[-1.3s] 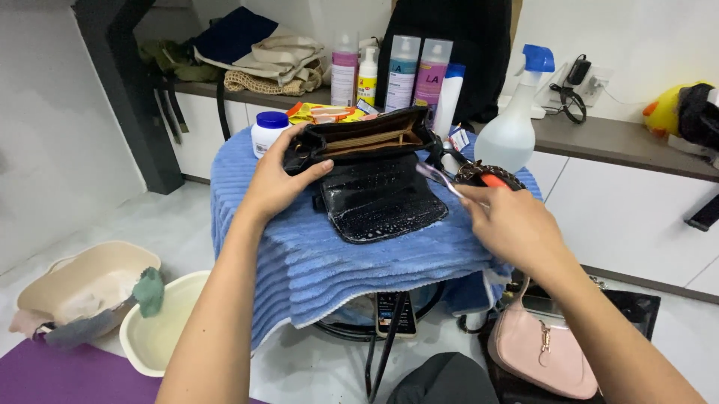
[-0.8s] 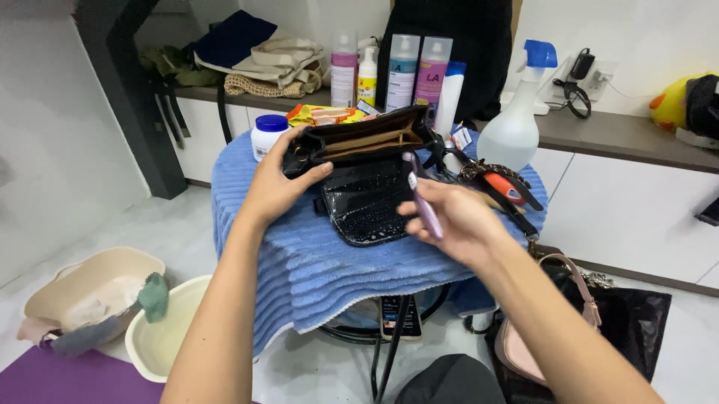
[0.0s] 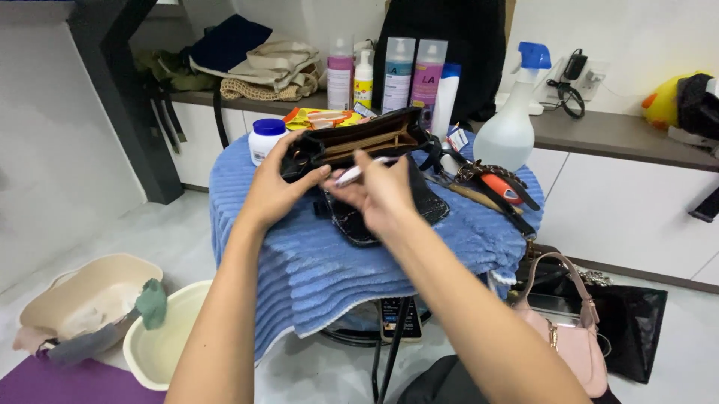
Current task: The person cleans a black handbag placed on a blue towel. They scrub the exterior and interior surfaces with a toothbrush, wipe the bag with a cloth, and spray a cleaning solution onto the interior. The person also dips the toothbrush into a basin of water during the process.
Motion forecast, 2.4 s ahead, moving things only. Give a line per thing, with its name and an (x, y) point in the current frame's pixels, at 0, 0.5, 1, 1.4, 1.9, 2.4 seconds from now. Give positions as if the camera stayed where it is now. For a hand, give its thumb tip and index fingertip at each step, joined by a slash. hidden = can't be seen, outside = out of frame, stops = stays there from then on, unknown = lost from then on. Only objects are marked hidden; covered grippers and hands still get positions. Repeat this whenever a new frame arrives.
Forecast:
purple and white toothbrush: (359, 171) (330, 196) (319, 207) (327, 216) (359, 209) (383, 180)
right hand: (363, 150)/(395, 156) (322, 168)/(373, 166) (302, 191)/(360, 181) (308, 203)/(362, 184) (343, 196)/(388, 179) (379, 165)/(402, 168)

